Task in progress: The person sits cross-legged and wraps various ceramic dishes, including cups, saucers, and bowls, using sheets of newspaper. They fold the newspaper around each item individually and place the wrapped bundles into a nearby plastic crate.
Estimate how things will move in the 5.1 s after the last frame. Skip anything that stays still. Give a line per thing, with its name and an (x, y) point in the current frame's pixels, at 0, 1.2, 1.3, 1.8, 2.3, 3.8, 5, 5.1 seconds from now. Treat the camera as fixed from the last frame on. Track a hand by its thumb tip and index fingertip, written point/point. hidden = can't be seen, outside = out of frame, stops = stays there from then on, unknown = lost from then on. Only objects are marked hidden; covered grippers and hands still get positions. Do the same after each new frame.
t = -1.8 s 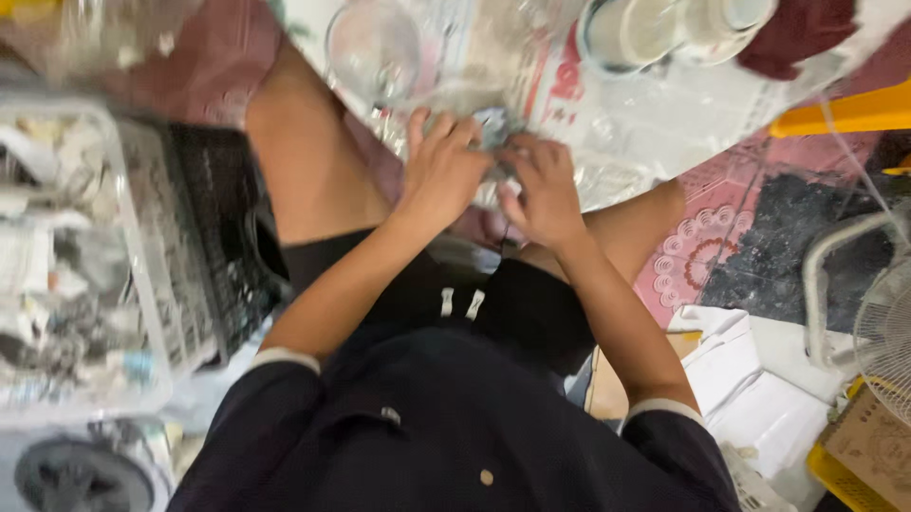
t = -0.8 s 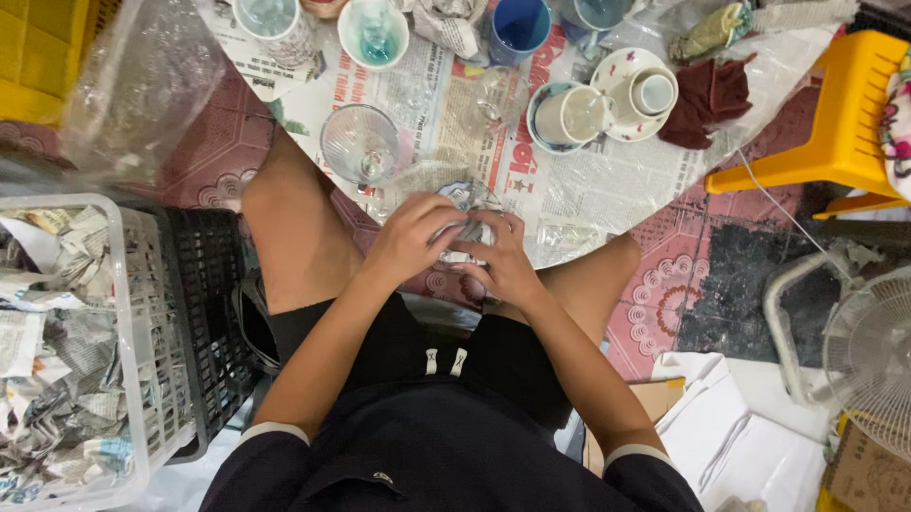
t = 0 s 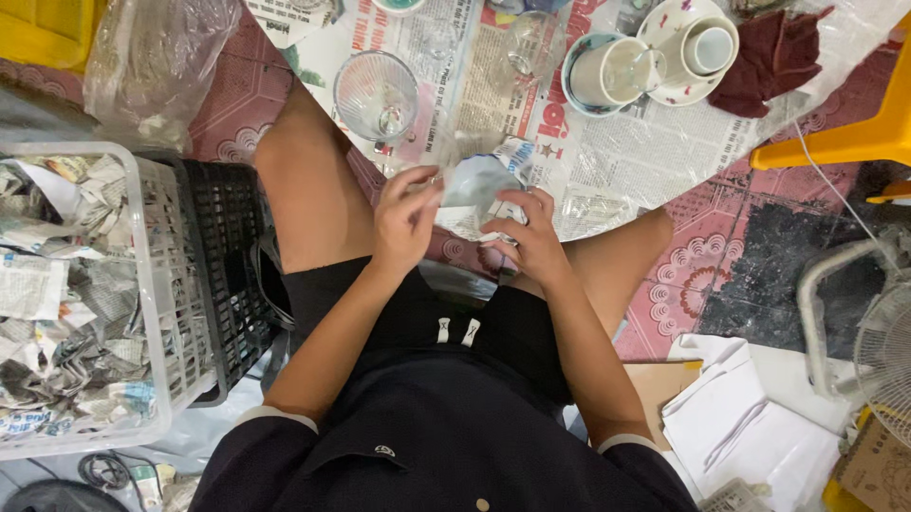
small blue-rimmed ceramic dish: (480, 185) (485, 202) (490, 205) (471, 191) (480, 198) hidden (485, 217) (483, 214)
newspaper wrapping sheet: (494, 210) (489, 219) (493, 217) (481, 230) (514, 236) (489, 218) (474, 231) (475, 228)
left hand: (429, 203)/(444, 182) (460, 185)/(470, 165) (460, 187)/(468, 167) (452, 199)/(451, 159) (453, 201)/(454, 161) (505, 162)/(508, 150) (476, 213)/(481, 193) (477, 222)/(479, 196)
right hand: (489, 245)/(488, 229) (473, 264)/(496, 235) (483, 238)/(501, 223) (466, 271)/(485, 197) (511, 244)/(530, 205) (513, 245)/(492, 230) (511, 248)/(493, 230) (513, 255)/(498, 232)

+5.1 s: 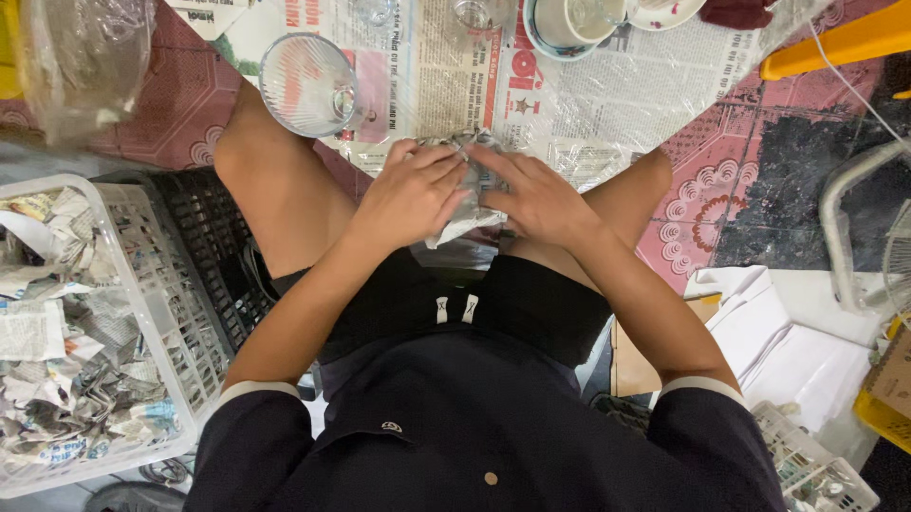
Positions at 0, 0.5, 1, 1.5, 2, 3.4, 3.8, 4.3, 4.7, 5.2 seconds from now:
small blue-rimmed ceramic dish: (470, 185) (461, 181) (456, 171) hidden hidden hidden hidden hidden hidden hidden
newspaper wrapping sheet: (464, 202) (456, 191) (459, 184) (467, 188) (560, 174) (665, 114) (652, 133) (641, 110) (663, 103) (645, 139)
left hand: (464, 196)/(462, 167) (399, 185)/(405, 165) (427, 232)/(426, 201) (451, 220)/(458, 210) (572, 167)/(588, 126) (628, 160)/(657, 82) (619, 169)/(667, 100) (621, 149)/(676, 94) (620, 149)/(671, 79) (540, 251)/(566, 214)
right hand: (510, 224)/(489, 202) (496, 229)/(486, 199) (489, 228)/(485, 196) (480, 233)/(453, 179) (554, 177)/(551, 135) (653, 137)/(701, 104) (673, 115)/(676, 78) (658, 84)/(642, 78) (675, 103)/(693, 73) (573, 205)/(583, 157)

